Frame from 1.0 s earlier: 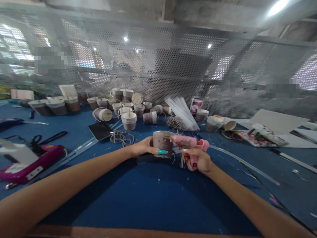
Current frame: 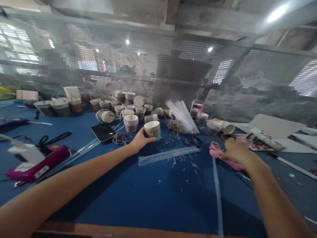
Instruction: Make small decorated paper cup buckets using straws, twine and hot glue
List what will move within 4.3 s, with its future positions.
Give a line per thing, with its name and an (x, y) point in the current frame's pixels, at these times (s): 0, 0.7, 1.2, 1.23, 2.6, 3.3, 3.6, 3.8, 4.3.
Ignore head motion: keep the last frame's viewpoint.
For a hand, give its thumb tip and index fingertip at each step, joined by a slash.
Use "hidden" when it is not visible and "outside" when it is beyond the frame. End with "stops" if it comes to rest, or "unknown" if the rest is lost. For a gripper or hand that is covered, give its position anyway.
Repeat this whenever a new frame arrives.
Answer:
twine-wrapped paper cup: (153, 130) (155, 133) (158, 135) stops
translucent white ribbon strip: (168, 155) (174, 155) (184, 136) (185, 136) (178, 142) (178, 143) (177, 144) (178, 145) (177, 141)
left hand: (158, 139)/(153, 129) (158, 143)/(153, 128) (157, 148)/(149, 121) (157, 147)/(149, 122) (154, 140)/(161, 133) (152, 136)/(154, 129) (157, 145)/(157, 139) (154, 140)/(153, 143) (155, 137)/(152, 142)
right hand: (210, 144)/(220, 143) (163, 152)/(167, 154) (172, 136)/(176, 140) (172, 135)/(177, 141) (168, 142)/(170, 142) (167, 141)/(171, 142) (167, 143)/(170, 144) (165, 146)/(169, 145) (166, 139)/(170, 140)

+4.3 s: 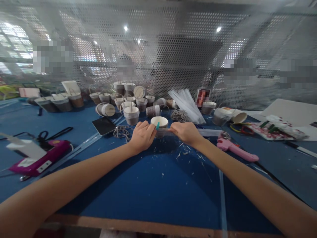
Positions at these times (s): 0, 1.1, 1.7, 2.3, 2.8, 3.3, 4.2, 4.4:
left hand: (156, 129)/(153, 134) (158, 129)/(163, 122) (156, 127)/(160, 126) (156, 127)/(160, 126) (160, 134)/(160, 127) (158, 131)/(160, 127) (157, 128)/(162, 125) (159, 131)/(163, 126)

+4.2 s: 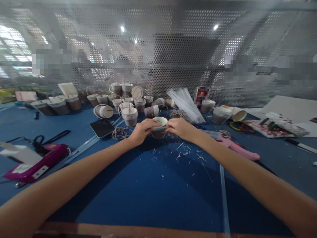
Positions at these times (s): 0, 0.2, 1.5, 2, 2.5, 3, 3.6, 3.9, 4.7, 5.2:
twine-wrapped paper cup: (159, 128) (160, 127) (160, 129) (161, 130) (163, 133) (163, 132) (165, 128) (163, 130) (166, 129) (164, 127)
translucent white ribbon strip: (180, 131) (181, 130) (181, 128) (180, 128) (172, 124) (172, 122) (173, 119) (172, 120) (173, 118) (172, 117)
left hand: (155, 128)/(161, 126) (158, 131)/(161, 127) (155, 125)/(158, 128) (157, 128)/(159, 130) (155, 121)/(150, 126) (157, 121)/(150, 126) (157, 115)/(155, 121) (162, 118)/(153, 124) (163, 123)/(155, 123) (157, 113)/(159, 116)
right hand: (164, 130)/(168, 133) (164, 130)/(169, 132) (166, 129)/(171, 133) (166, 129)/(171, 133) (169, 125)/(177, 130) (171, 123)/(177, 128) (173, 118)/(181, 124) (170, 120)/(178, 126) (173, 116)/(181, 124) (174, 115)/(182, 124)

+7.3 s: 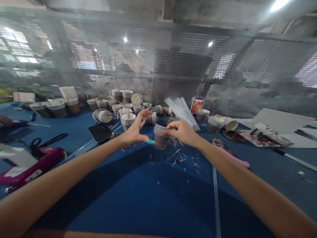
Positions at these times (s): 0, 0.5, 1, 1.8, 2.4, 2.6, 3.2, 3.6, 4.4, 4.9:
twine-wrapped paper cup: (161, 136) (159, 138) (157, 133) (157, 135) (160, 136) (162, 139) (158, 133) (160, 135) (160, 140) (159, 145)
translucent white ribbon strip: (161, 131) (161, 131) (161, 127) (162, 126) (162, 131) (162, 131) (162, 130) (163, 131) (160, 137) (160, 137)
left hand: (152, 141)/(151, 110) (159, 146)/(164, 121) (157, 142)/(160, 120) (157, 148)/(156, 122) (163, 151)/(160, 119) (162, 146)/(168, 125) (157, 144)/(157, 124) (158, 146)/(158, 124) (160, 155)/(159, 130) (159, 144)/(159, 141)
right hand: (162, 133)/(167, 136) (160, 131)/(163, 129) (165, 127)/(169, 122) (170, 126)/(167, 115) (167, 130)/(166, 131) (161, 133)/(164, 137) (167, 128)/(170, 122) (169, 126)/(176, 127) (165, 131)/(168, 134) (163, 135)/(166, 138)

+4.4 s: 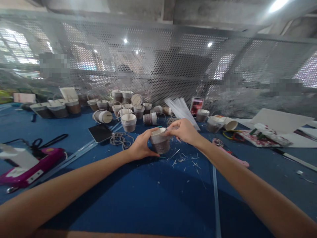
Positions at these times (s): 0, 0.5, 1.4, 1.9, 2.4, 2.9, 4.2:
twine-wrapped paper cup: (160, 141) (159, 145) (159, 139) (157, 140) (156, 137) (155, 137) (155, 141)
pink hot glue gun: (230, 153) (230, 153) (230, 153) (221, 153) (208, 146) (189, 135) (183, 148)
translucent white ribbon strip: (160, 138) (160, 137) (160, 136) (161, 139) (153, 132) (163, 141) (165, 148)
left hand: (160, 155)/(159, 131) (160, 144)/(159, 142) (160, 145)/(163, 128) (160, 147)/(152, 119) (157, 140)/(152, 122) (158, 145)/(151, 121) (159, 150)/(156, 125)
right hand: (165, 132)/(168, 134) (163, 135)/(167, 138) (162, 129)/(164, 118) (225, 164)/(227, 156) unknown

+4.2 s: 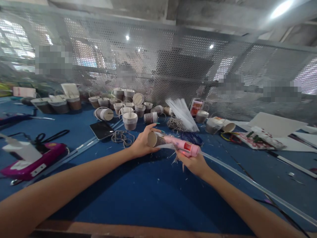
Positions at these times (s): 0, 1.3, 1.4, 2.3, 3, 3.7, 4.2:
pink hot glue gun: (183, 147) (183, 147) (185, 147) hidden hidden (232, 155) (232, 155)
translucent white ribbon strip: (165, 146) (165, 145) (165, 145) (163, 135) (165, 139) (165, 146) (164, 148)
thin wooden stick: hidden hidden hidden hidden hidden (167, 134) (165, 140)
left hand: (160, 149)/(157, 124) (159, 148)/(156, 125) (160, 148)/(156, 126) (158, 141)/(151, 123) (159, 144)/(155, 125) (161, 153)/(160, 131) (160, 155)/(162, 131)

